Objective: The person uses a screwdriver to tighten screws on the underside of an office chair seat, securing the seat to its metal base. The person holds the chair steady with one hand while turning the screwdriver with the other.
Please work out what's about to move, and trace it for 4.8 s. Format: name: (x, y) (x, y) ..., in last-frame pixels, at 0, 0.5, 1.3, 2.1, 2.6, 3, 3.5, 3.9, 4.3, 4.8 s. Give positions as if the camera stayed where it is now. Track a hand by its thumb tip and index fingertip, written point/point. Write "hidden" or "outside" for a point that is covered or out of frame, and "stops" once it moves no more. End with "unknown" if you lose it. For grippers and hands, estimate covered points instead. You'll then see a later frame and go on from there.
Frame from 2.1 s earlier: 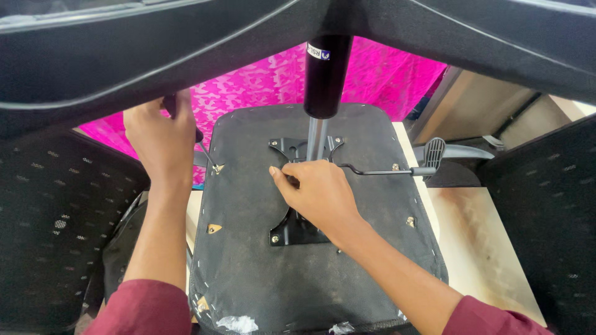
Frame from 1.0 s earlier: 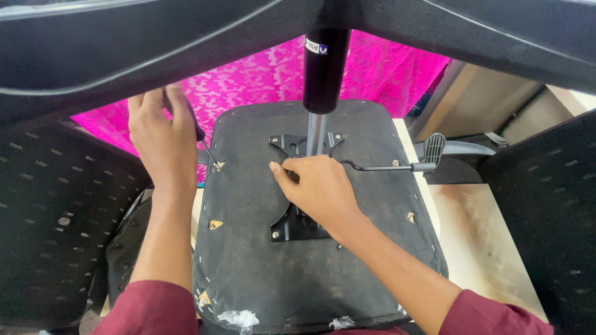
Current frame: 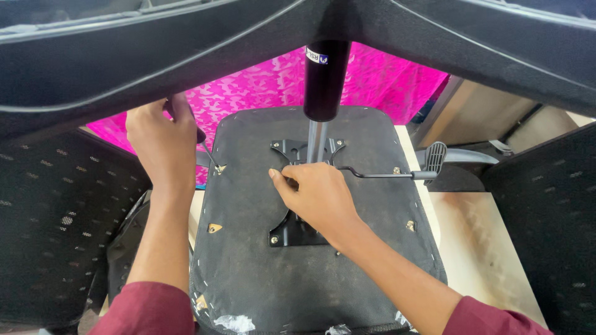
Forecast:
left hand: (179, 95)/(178, 93) (163, 99)/(161, 86) (165, 95)/(167, 89) (161, 99)/(164, 92) (178, 103)/(167, 99) (164, 99)/(162, 99) (171, 107)/(166, 101) (179, 103)/(173, 97) (182, 108)/(170, 96) (183, 104)/(174, 92)

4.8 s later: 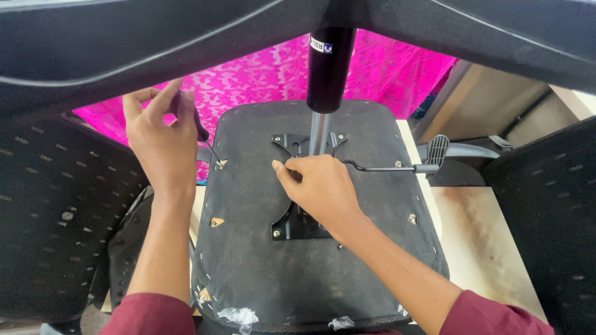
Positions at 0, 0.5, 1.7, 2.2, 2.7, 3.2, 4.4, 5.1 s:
left hand: (186, 96)/(177, 83) (172, 91)/(170, 76) (168, 91)/(171, 83) (180, 92)/(175, 83) (189, 92)/(177, 86) (189, 94)/(186, 83) (185, 86)/(180, 73) (182, 90)/(175, 82)

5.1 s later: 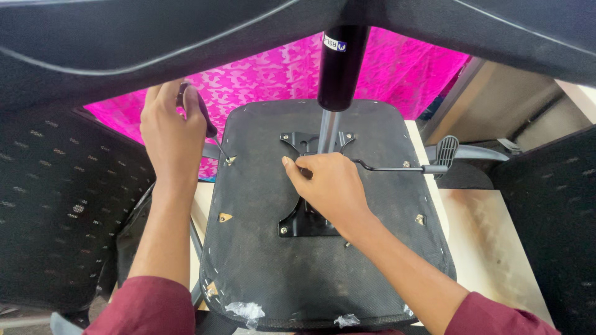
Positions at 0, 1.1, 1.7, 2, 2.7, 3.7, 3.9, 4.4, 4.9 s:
dark-handled screwdriver: (210, 128) (209, 126) (209, 127) (209, 128) (214, 121) (224, 128) (218, 120) (217, 129) (221, 130)
left hand: (190, 84)/(184, 76) (192, 90)/(184, 74) (200, 91)/(190, 77) (196, 84)/(184, 73) (209, 98)/(186, 67) (234, 121)/(215, 102) (231, 128)/(202, 103) (236, 134)/(208, 106) (238, 137)/(211, 115)
right hand: (285, 161)/(304, 182) (286, 160)/(304, 180) (286, 160)/(302, 181) (285, 161)/(300, 179) (221, 97)/(198, 69) (213, 108)/(199, 88) (213, 114)/(204, 95) (213, 119)/(205, 102) (216, 125)/(213, 107)

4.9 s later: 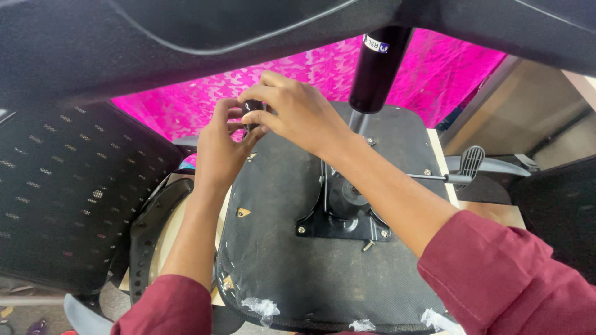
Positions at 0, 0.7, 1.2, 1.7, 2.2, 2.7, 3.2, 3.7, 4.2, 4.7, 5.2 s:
left hand: (266, 132)/(241, 108) (261, 120)/(246, 92) (264, 128)/(245, 96) (265, 133)/(247, 105) (263, 131)/(243, 110) (269, 122)/(249, 101) (264, 119)/(250, 94) (264, 116)/(246, 93) (268, 116)/(253, 96) (264, 120)/(251, 95) (267, 134)/(245, 97)
right hand: (249, 117)/(247, 100) (252, 109)/(233, 92) (256, 109)/(243, 92) (254, 113)/(249, 95) (253, 115)/(253, 98) (254, 115)/(254, 91) (252, 115)/(243, 91) (252, 111)/(239, 94) (254, 113)/(242, 94) (252, 115)/(245, 94) (249, 114)/(253, 94)

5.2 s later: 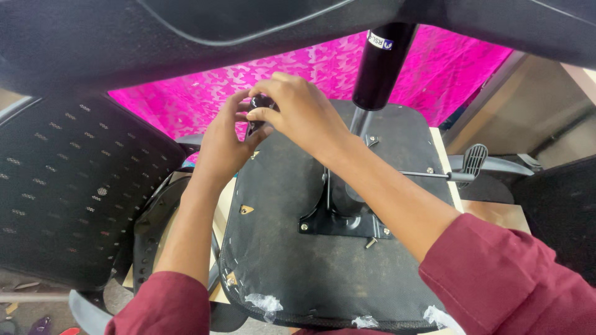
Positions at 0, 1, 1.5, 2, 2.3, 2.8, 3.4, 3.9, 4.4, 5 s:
left hand: (268, 134)/(246, 96) (268, 132)/(246, 98) (268, 134)/(244, 101) (270, 127)/(248, 98) (267, 126)/(250, 101) (269, 126)/(251, 102) (272, 128)/(255, 102) (271, 128)/(257, 101) (268, 125)/(252, 99) (274, 137)/(252, 107)
right hand: (249, 113)/(254, 94) (253, 115)/(250, 94) (252, 115)/(246, 97) (251, 115)/(246, 94) (250, 123)/(250, 100) (255, 122)/(251, 102) (253, 125)/(243, 104) (253, 121)/(247, 99) stops

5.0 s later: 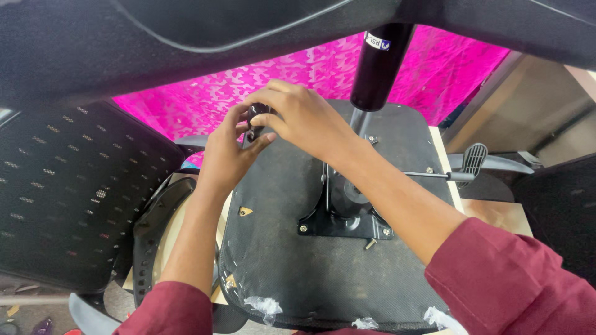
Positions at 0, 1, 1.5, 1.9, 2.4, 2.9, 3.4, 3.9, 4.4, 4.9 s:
left hand: (273, 138)/(250, 108) (268, 136)/(250, 114) (268, 135)/(254, 106) (269, 129)/(252, 103) (266, 135)/(252, 113) (261, 130)/(248, 106) (263, 133)/(248, 107) (263, 130)/(249, 105) (268, 131)/(255, 104) (272, 136)/(253, 110)
right hand: (254, 119)/(246, 101) (256, 123)/(257, 102) (258, 117)/(254, 97) (253, 117)/(253, 98) (252, 121)/(260, 100) (252, 115)/(254, 99) (252, 120)/(249, 101) (252, 123)/(247, 102) (253, 119)/(244, 101) (255, 121)/(257, 101)

